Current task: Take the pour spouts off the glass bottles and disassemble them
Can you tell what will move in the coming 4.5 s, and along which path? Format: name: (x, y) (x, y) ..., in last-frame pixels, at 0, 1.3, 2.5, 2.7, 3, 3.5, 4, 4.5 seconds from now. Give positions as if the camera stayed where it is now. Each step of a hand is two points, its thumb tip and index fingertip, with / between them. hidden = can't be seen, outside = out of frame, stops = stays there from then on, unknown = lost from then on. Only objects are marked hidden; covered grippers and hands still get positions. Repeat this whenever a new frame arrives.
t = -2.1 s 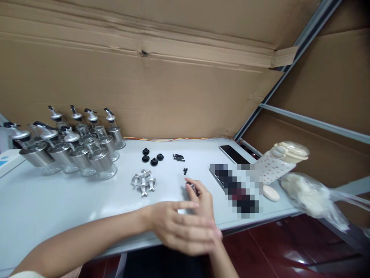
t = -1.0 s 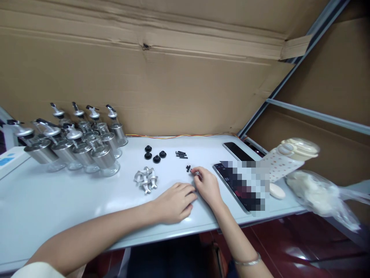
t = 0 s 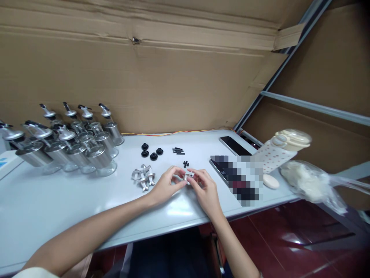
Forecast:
silver metal spout cone: (188, 177) (179, 178) (188, 183) (190, 183) (190, 188) (188, 185) (154, 144) (144, 161)
black rubber stopper: hidden (184, 178) (192, 184) (194, 184) (197, 188) (193, 186) (182, 178) (158, 144)
left hand: (186, 182)/(186, 175) (182, 183)/(185, 174) (187, 185)/(182, 187) (188, 183)/(181, 189) (190, 177)/(177, 189) (188, 176)/(178, 189) (152, 144)/(147, 151) (141, 158)/(143, 161)
right hand: (189, 177)/(187, 172) (184, 182)/(186, 181) (192, 178)/(194, 191) (193, 179)/(196, 190) (193, 188)/(194, 193) (191, 185)/(191, 194) (184, 180)/(182, 179) (161, 147)/(157, 142)

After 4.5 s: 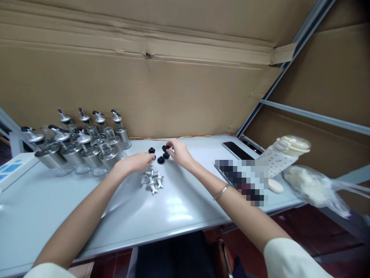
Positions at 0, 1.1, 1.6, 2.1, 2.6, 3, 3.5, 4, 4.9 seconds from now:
glass bottle with steel sleeve: (92, 158) (92, 158) (92, 158) (94, 157) (99, 189) (161, 203) (189, 202) stops
silver metal spout cone: (83, 138) (83, 138) (83, 138) (83, 137) (92, 164) (161, 185) (200, 184) (197, 183) (198, 179)
black spout flip lever: (79, 131) hidden hidden (78, 131) (87, 157) (158, 182) (206, 177) (202, 177) (200, 169)
left hand: (150, 161)/(151, 165) (129, 146)/(131, 140) (76, 136)/(80, 129) (88, 135)/(79, 133) (99, 162)/(91, 161) (164, 187)/(149, 189) (198, 225)/(198, 191) (189, 218)/(192, 203) unknown
right hand: (168, 151)/(165, 146) (165, 154)/(163, 149) (113, 179)/(104, 170) (114, 174)/(107, 170) (111, 182)/(114, 158) (149, 197)/(151, 180) (189, 190)/(189, 183) (181, 183)/(187, 183) (181, 175)/(183, 184)

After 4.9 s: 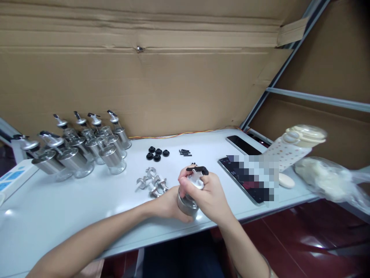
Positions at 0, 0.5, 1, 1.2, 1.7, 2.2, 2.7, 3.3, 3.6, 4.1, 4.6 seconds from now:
glass bottle with steel sleeve: (187, 203) (190, 202) (191, 204) (192, 205) (194, 202) (197, 205) (127, 181) (91, 162) stops
silver metal spout cone: (197, 181) (195, 171) (200, 184) (200, 183) (209, 171) (211, 179) (213, 186) (210, 186) (204, 187) (201, 188) (199, 186)
black rubber stopper: hidden hidden (200, 195) (201, 194) (206, 176) (213, 188) (208, 189) (205, 188) (199, 189) (197, 191) (194, 187)
black spout flip lever: (199, 170) (198, 161) (206, 173) (203, 166) (214, 176) (222, 183) (222, 183) (218, 183) (212, 182) (209, 182) (207, 185)
right hand: (178, 176)/(181, 186) (185, 165)/(183, 179) (199, 175)/(179, 178) (192, 167)/(179, 187) (213, 162)/(201, 172) (218, 176)/(208, 179) (218, 176)/(209, 180) (214, 177)/(209, 179) (206, 178)/(206, 179) (204, 179)/(204, 180) (202, 181)/(198, 181)

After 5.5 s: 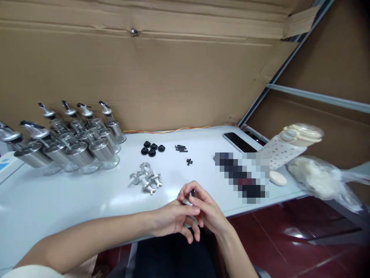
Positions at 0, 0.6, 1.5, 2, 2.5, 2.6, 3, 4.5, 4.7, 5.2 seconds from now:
silver metal spout cone: (189, 201) (185, 200) (187, 196) (188, 194) (188, 193) (188, 193) (187, 190) (186, 192) (188, 189) (187, 185)
black spout flip lever: (193, 193) (186, 193) (191, 185) (189, 153) (182, 154) (182, 153) stops
tiny black spout tip: hidden hidden (182, 186) (184, 183) (186, 183) (186, 182) (185, 179) (189, 181) (194, 179) (200, 167)
left hand: (202, 208)/(202, 218) (199, 217)/(191, 218) (201, 212)/(196, 196) (201, 206)/(191, 195) (201, 207)/(191, 191) (200, 205)/(189, 190) (198, 200)/(186, 191) (193, 200)/(193, 191) (197, 193)/(196, 193) (197, 190)/(190, 184)
right hand: (189, 195)/(185, 194) (184, 199)/(176, 182) (189, 182)/(183, 184) (191, 153)/(189, 154) (189, 152)/(182, 153) (190, 152)/(182, 152) (187, 153)/(184, 145) (190, 180)/(184, 181) (193, 178)/(190, 181) (197, 171)/(200, 170)

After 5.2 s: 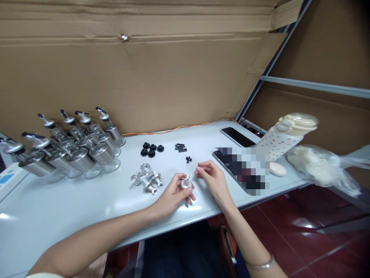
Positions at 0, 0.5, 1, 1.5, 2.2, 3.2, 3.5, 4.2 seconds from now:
black rubber stopper: hidden hidden hidden hidden hidden (179, 176) (179, 182) (180, 184)
tiny black spout tip: (198, 164) (189, 162) (192, 165) (195, 160) (191, 160) hidden hidden hidden
left hand: (196, 187)/(190, 182) (196, 189)/(190, 184) (197, 190)/(190, 184) (196, 189)/(190, 184) (195, 187)/(188, 181) (181, 179)/(183, 177) (179, 181)/(176, 186) (179, 181)/(175, 188)
right hand: (196, 168)/(199, 167) (193, 169)/(188, 163) (194, 167)/(192, 167) (198, 162)/(192, 159) (196, 162)/(192, 161) (188, 179)/(183, 178) (182, 184)/(189, 193) (186, 187)/(188, 199)

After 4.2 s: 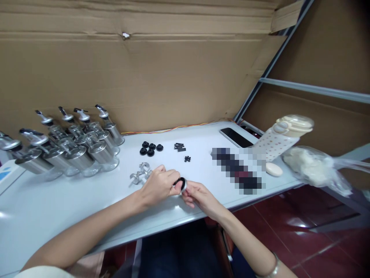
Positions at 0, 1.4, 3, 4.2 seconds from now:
silver metal spout cone: (184, 185) (189, 173) (160, 176) (160, 176)
black rubber stopper: (180, 182) (157, 149) hidden hidden
left hand: (178, 179)/(174, 187) (156, 152)/(158, 149) (10, 121)/outside unknown
right hand: (185, 185)/(187, 197) (191, 172)/(190, 181) (167, 191)/(163, 174) (179, 180)/(181, 168)

